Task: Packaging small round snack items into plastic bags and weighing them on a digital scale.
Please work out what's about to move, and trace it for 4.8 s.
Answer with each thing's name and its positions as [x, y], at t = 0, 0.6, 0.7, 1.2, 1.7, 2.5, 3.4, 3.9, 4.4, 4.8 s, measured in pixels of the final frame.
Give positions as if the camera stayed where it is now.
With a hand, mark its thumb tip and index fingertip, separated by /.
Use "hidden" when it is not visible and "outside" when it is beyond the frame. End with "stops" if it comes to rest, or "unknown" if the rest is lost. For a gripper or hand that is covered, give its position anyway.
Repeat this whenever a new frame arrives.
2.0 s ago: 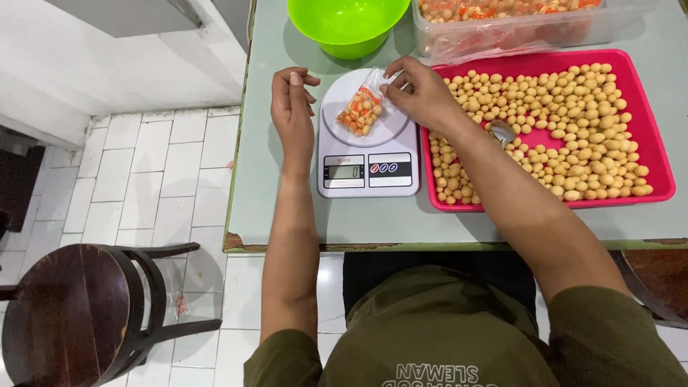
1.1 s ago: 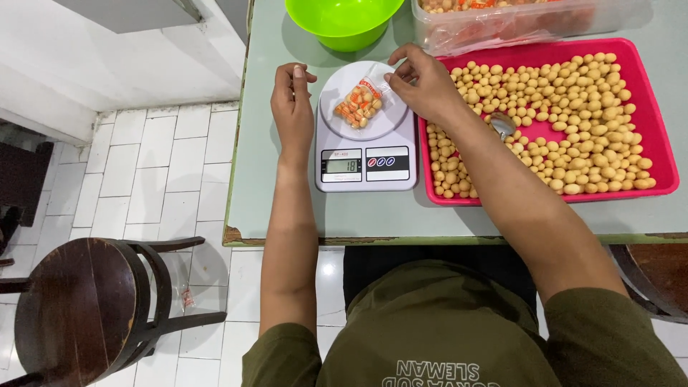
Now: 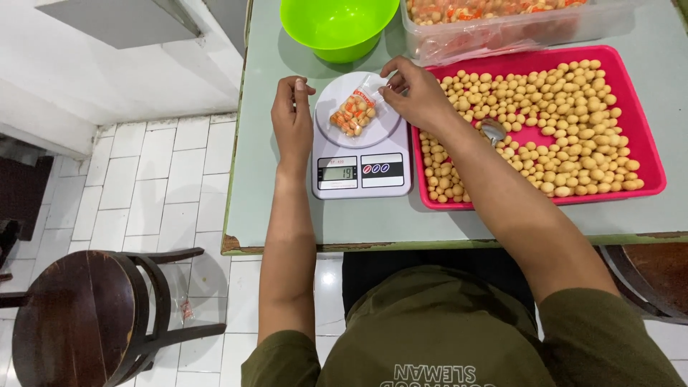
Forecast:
filled clear snack bag with orange print: [355, 111] [369, 97] [373, 93] [407, 146] [509, 53] outside outside outside outside outside
left hand: [298, 84]/[307, 87] [353, 106]/[339, 82] [377, 117]/[356, 80] [422, 166]/[427, 135] [427, 138]/[430, 109] [404, 114]/[414, 105] [398, 111]/[407, 105] stops
right hand: [381, 91]/[382, 80] [383, 80]/[377, 58] [381, 84]/[374, 58] [425, 133]/[423, 88] [557, 37]/[543, 30] outside outside outside outside outside

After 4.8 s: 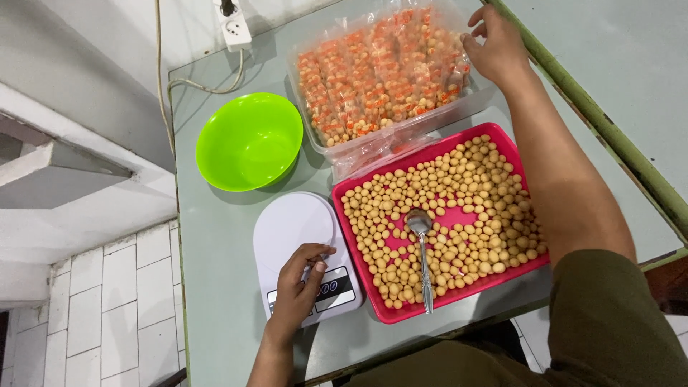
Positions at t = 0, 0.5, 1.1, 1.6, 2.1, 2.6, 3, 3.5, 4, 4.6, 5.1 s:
clear plastic bag with orange print: hidden hidden [373, 157] [396, 187] [402, 245] [395, 262] [387, 281] [387, 285] [376, 276] [385, 283] [388, 250]
left hand: [321, 262]/[330, 251] [320, 263]/[330, 253] [315, 263]/[324, 257] [326, 266]/[332, 259] [389, 246]/[387, 230] [385, 253]/[388, 252] [381, 247]/[383, 240] [390, 252]/[383, 255] [384, 248]/[372, 250] [398, 268]/[391, 248] [389, 250]/[387, 226]
right hand: [465, 35]/[471, 27] [387, 170]/[381, 156] [385, 169]/[387, 166] [407, 174]/[395, 164] [411, 240]/[408, 225] [409, 245]/[408, 236] [394, 262]/[390, 259] [397, 273]/[400, 261] [393, 269]/[398, 270] [391, 264]/[381, 261] [410, 242]/[387, 241]

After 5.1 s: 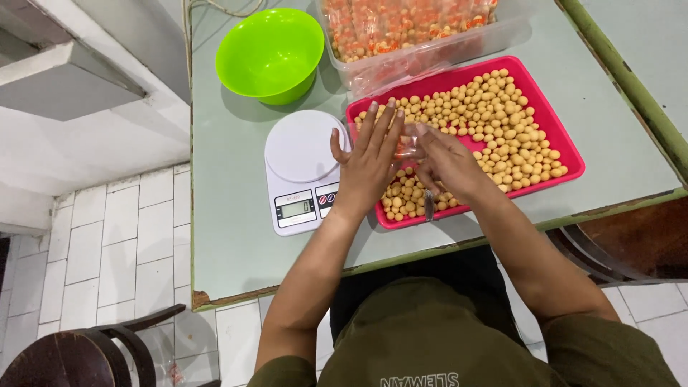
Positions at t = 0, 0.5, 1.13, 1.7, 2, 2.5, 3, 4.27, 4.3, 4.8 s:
clear plastic bag with orange print: [400, 143] [395, 158] [379, 143] [391, 145] [391, 146] [353, 136] [358, 140] [365, 143] stops
metal spoon: [429, 196] [429, 196] [429, 196] [459, 124] [561, 82] [489, 109] [446, 153] [570, 114] [560, 117] [461, 172]
left hand: [399, 155]/[402, 115] [405, 162]/[408, 135] [401, 143]/[388, 123] [409, 142]/[399, 126] [411, 146]/[402, 127] [376, 126]/[359, 110] [382, 129]/[364, 112] [391, 136]/[375, 119] stops
right hand: [423, 126]/[400, 131] [396, 167]/[380, 158] [451, 162]/[433, 150] [472, 143]/[456, 141] [609, 64]/[588, 62] [507, 112]/[499, 117] [483, 166]/[466, 161] [594, 123]/[581, 131] [589, 125]/[577, 134] [476, 181]/[470, 185]

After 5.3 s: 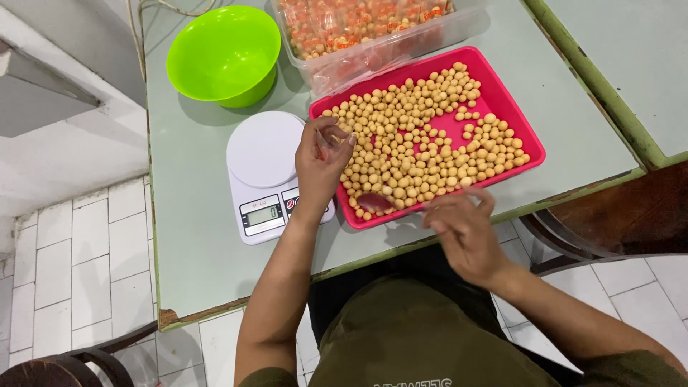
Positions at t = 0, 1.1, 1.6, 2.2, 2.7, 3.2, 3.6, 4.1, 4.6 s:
clear plastic bag with orange print: [326, 146] [349, 152] [357, 156] [351, 154] [348, 153] [335, 151] [316, 145] [299, 140] [306, 143]
metal spoon: [400, 207] [461, 121] [467, 113] [473, 108] [465, 105] [408, 116] [373, 131] [357, 130] [388, 178]
left hand: [353, 137]/[335, 119] [375, 149]/[359, 130] [379, 157]/[369, 139] [374, 153]/[361, 135] [375, 152]/[360, 134] [359, 143]/[345, 126] [341, 135]/[324, 116] [323, 126]/[304, 111] [329, 130]/[311, 115]
right hand: [432, 219]/[424, 227] [493, 124]/[482, 132] [512, 100]/[500, 114] [515, 105]/[496, 112] [496, 118]/[485, 118] [435, 127]/[431, 126] [402, 154]/[389, 147] [377, 157]/[363, 146] [421, 208]/[397, 194]

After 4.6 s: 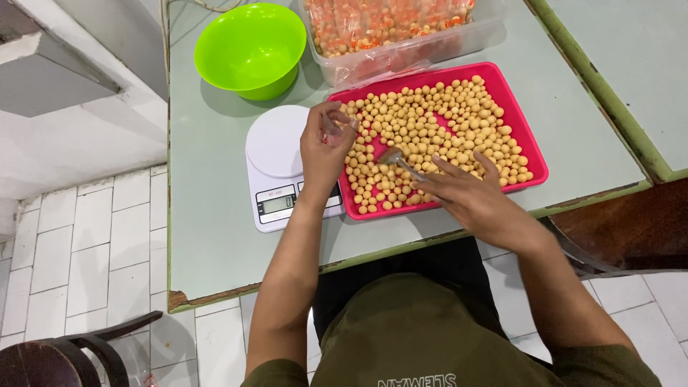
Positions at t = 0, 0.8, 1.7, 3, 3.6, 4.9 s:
clear plastic bag with orange print: [332, 131] [343, 133] [363, 142] [347, 134] [346, 134] [366, 140]
metal spoon: [410, 170] [491, 135] [554, 153] [500, 124] [469, 128] [474, 127]
left hand: [355, 120]/[339, 104] [365, 127]/[352, 111] [383, 140]/[374, 125] [370, 129]/[357, 114] [368, 126]/[355, 109] [383, 144]/[371, 121]
right hand: [440, 201]/[417, 186] [541, 120]/[521, 133] [606, 111]/[579, 145] [527, 134]/[513, 142] [508, 148]/[486, 150] [501, 112]/[490, 123]

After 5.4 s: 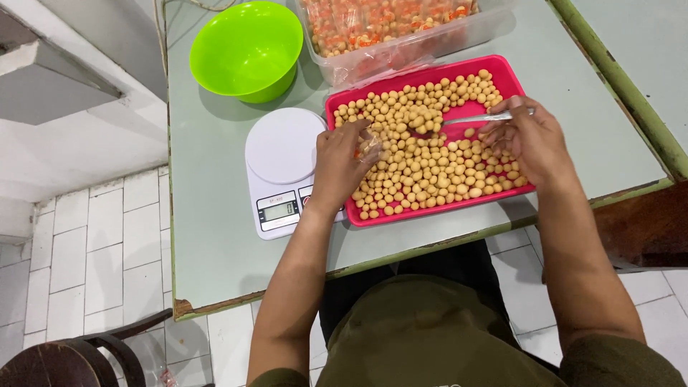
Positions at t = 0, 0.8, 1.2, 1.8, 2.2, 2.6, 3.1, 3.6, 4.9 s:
clear plastic bag with orange print: [367, 145] [374, 145] [374, 150] [349, 136] [355, 142] [359, 142] [369, 149] [375, 148] [361, 174]
metal spoon: [464, 120] [444, 124] [418, 125] [504, 100] [448, 120] [453, 112] [476, 87] [409, 130] [437, 197]
left hand: [381, 153]/[369, 128] [378, 157]/[374, 129] [387, 159]/[380, 128] [373, 138]/[364, 123] [381, 143]/[369, 124] [385, 151]/[370, 120] [390, 160]/[382, 128] [395, 162]/[385, 129] [374, 162]/[388, 135]
right hand: [510, 100]/[496, 110] [484, 88]/[464, 105] [420, 100]/[419, 113] [546, 46]/[531, 71] [470, 89]/[460, 104] [497, 80]/[480, 95] [553, 24]/[523, 51] [429, 106]/[415, 116] [401, 162]/[391, 124]

